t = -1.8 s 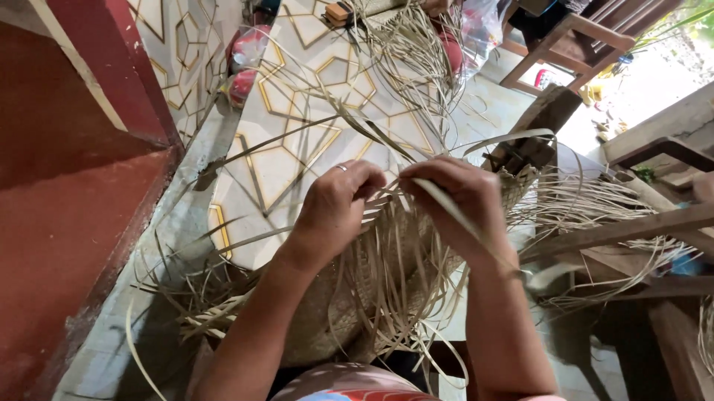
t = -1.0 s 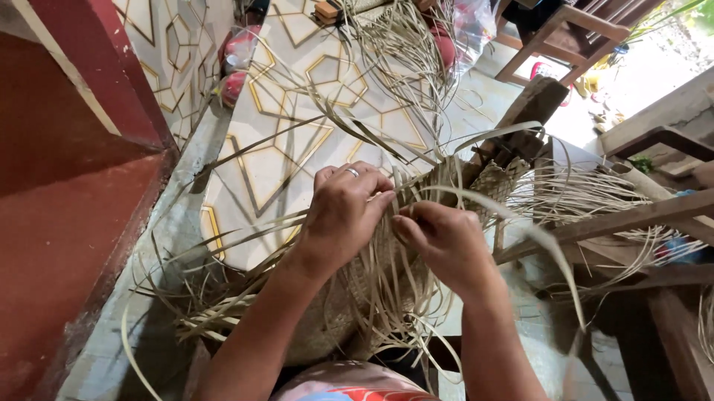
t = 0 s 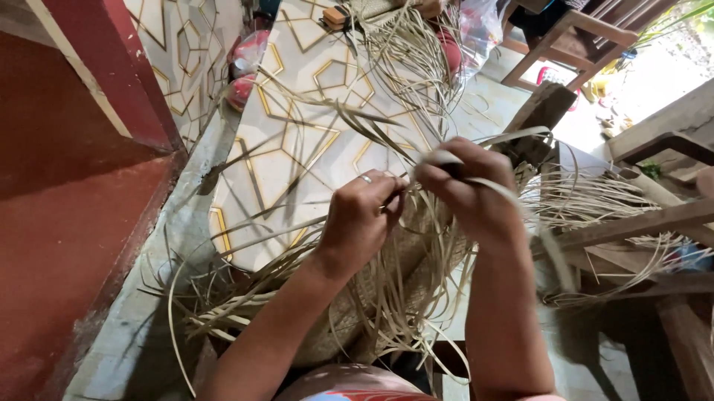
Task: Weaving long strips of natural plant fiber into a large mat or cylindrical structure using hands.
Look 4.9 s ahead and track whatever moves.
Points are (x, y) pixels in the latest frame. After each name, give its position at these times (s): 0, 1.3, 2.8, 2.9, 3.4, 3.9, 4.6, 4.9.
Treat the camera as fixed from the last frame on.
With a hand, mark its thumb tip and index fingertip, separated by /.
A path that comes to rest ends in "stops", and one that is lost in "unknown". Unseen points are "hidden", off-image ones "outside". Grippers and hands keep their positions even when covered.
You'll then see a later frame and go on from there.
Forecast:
woven plant-fiber mat with loose strips: (396, 265) (395, 309) (351, 311) (352, 303) (371, 273) (369, 276) (369, 288) (373, 287)
left hand: (402, 196)/(410, 193) (387, 242)/(390, 235) (360, 244)/(359, 240) (356, 236)/(357, 233) (360, 223)/(358, 214) (359, 223)/(361, 214) (367, 227)/(372, 230) (381, 220)/(374, 226)
right hand: (411, 168)/(418, 181) (476, 216)/(509, 205) (360, 271)/(362, 265) (369, 260)/(370, 258) (408, 216)/(414, 190) (394, 237)/(391, 227) (390, 236)/(391, 245) (411, 237)/(424, 219)

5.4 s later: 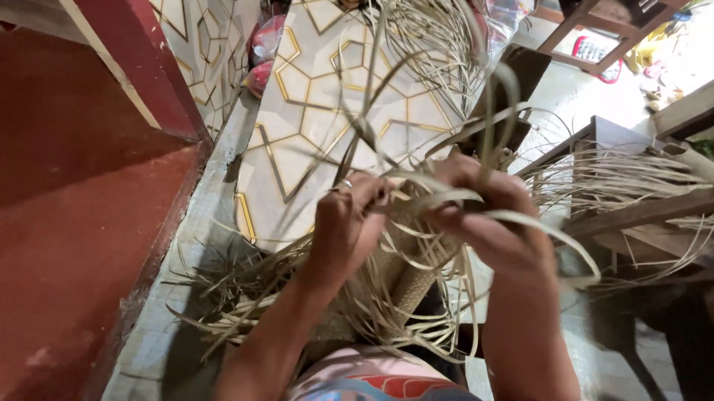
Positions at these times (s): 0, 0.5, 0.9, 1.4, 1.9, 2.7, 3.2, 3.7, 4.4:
left hand: (395, 201)/(393, 198) (394, 199)/(389, 198) (396, 195)/(388, 198) (397, 200)/(394, 192) (397, 201)/(404, 194) (408, 198)/(413, 197) (417, 196)/(408, 195) (408, 200)/(412, 203) (411, 206)/(412, 207)
right hand: (418, 214)/(419, 212) (422, 222)/(428, 212) (414, 222)/(419, 234) (426, 198)/(435, 201) (427, 201)/(441, 210) (426, 220)/(433, 235) (434, 229)/(441, 218) (429, 218)/(446, 229) (427, 224)/(443, 229)

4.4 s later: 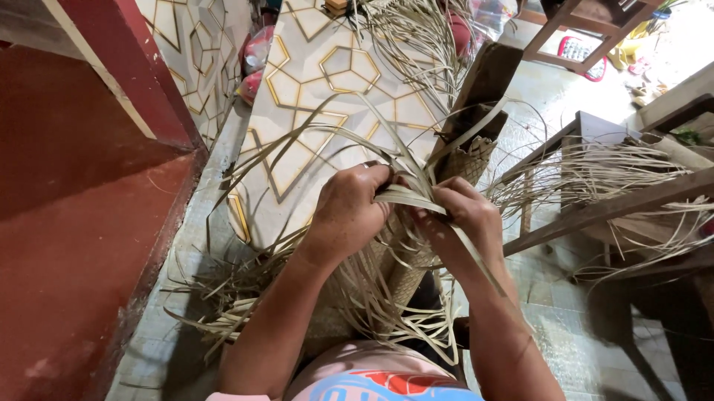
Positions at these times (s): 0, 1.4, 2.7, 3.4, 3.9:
woven plant-fiber mat with loose strips: (385, 256) (406, 271) (379, 238) (364, 237) (355, 240)
left hand: (395, 193)/(397, 194) (451, 152)/(440, 162) (161, 12)/outside (323, 212)/(336, 198) (311, 222)/(322, 214)
right hand: (412, 210)/(427, 214) (461, 240)/(466, 208) (453, 246)/(438, 224) (373, 169)/(348, 129) (375, 177)/(352, 138)

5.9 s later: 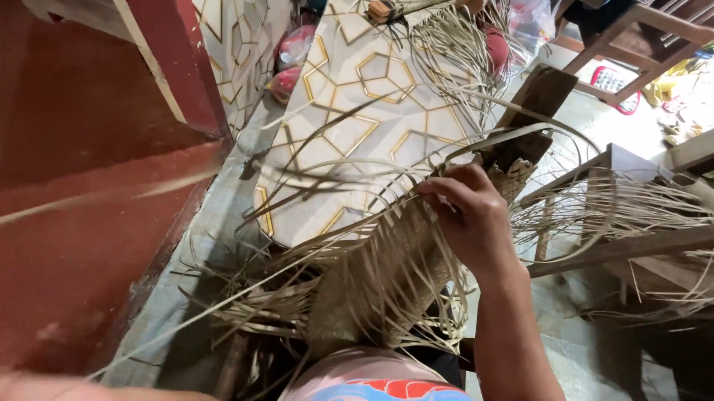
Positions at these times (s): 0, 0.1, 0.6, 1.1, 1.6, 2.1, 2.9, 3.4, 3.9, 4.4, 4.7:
woven plant-fiber mat with loose strips: (390, 262) (391, 265) (401, 269) (400, 270) (380, 272) (393, 262) (399, 260) (398, 267) stops
left hand: (50, 314)/(53, 347) (109, 274)/(109, 306) (399, 208)/(396, 206) (380, 212)/(378, 205) (288, 203)/(290, 193) (369, 213)/(368, 223) (386, 212)/(389, 214) (382, 212)/(385, 220) (392, 223)/(393, 215) (369, 220)/(381, 214) (391, 215)/(388, 207)
right hand: (427, 194)/(420, 189) (426, 192)/(421, 188) (418, 205)/(413, 204) (417, 205)/(407, 204) (416, 206)/(410, 204) (410, 186)/(393, 136) (451, 209)/(450, 207) (384, 203)/(387, 195) (406, 256)/(407, 251) (410, 244)/(410, 239) (403, 247)/(401, 243)

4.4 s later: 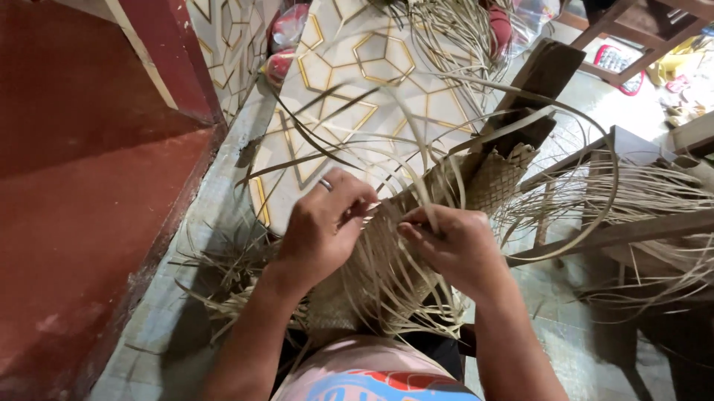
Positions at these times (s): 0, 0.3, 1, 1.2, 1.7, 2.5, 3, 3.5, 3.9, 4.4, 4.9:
woven plant-fiber mat with loose strips: (388, 256) (390, 259) (405, 265) (397, 263) (398, 260) (416, 260) (413, 255) (414, 259) (410, 254) (430, 250) (429, 247)
left hand: (361, 211)/(374, 205) (385, 205)/(381, 197) (399, 207)/(398, 213) (394, 200)/(395, 186) (395, 201)/(399, 194) (412, 207)/(405, 210) (401, 199)/(399, 201) (427, 198)/(420, 193) (416, 182)/(419, 185) (421, 194)/(409, 188) (425, 192)/(412, 198)
right hand: (404, 235)/(404, 230) (397, 239)/(395, 234) (409, 188)/(405, 184) (434, 230)/(419, 164) (433, 221)/(429, 221) (422, 196)/(416, 198) (440, 191)/(456, 210) (440, 219)/(448, 217) (436, 213)/(436, 203) (447, 193)/(455, 167) (463, 168)/(470, 175)

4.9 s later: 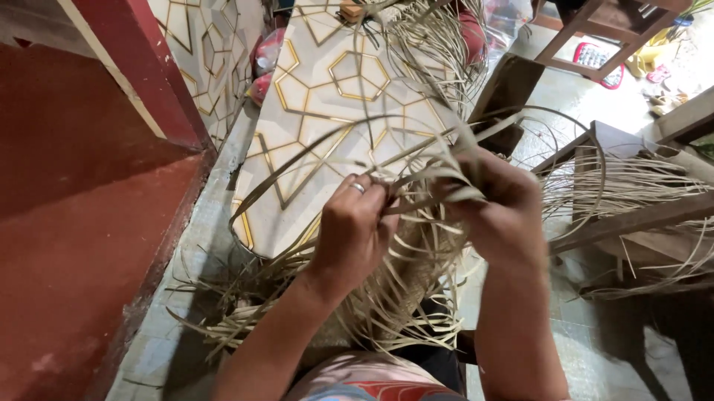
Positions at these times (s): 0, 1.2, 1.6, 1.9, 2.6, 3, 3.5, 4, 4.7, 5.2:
woven plant-fiber mat with loose strips: (402, 262) (402, 269) (399, 269) (398, 274) (403, 273) (408, 278) (409, 256) (385, 264) (377, 256) (378, 251)
left hand: (397, 206)/(386, 213) (396, 210)/(403, 200) (401, 194)/(403, 194) (406, 201)/(404, 201) (401, 195)/(411, 181) (438, 186)/(429, 192) outside (356, 205)/(362, 192) (337, 216)/(372, 193) (393, 189)/(393, 171)
right hand: (424, 183)/(431, 189) (413, 184)/(418, 171) (422, 235)/(425, 213) (438, 220)/(444, 220) (485, 208)/(479, 175) (445, 252)/(447, 234) (585, 238)/(570, 228) (464, 194)/(454, 171) (434, 145)/(412, 109) (430, 152)/(412, 154)

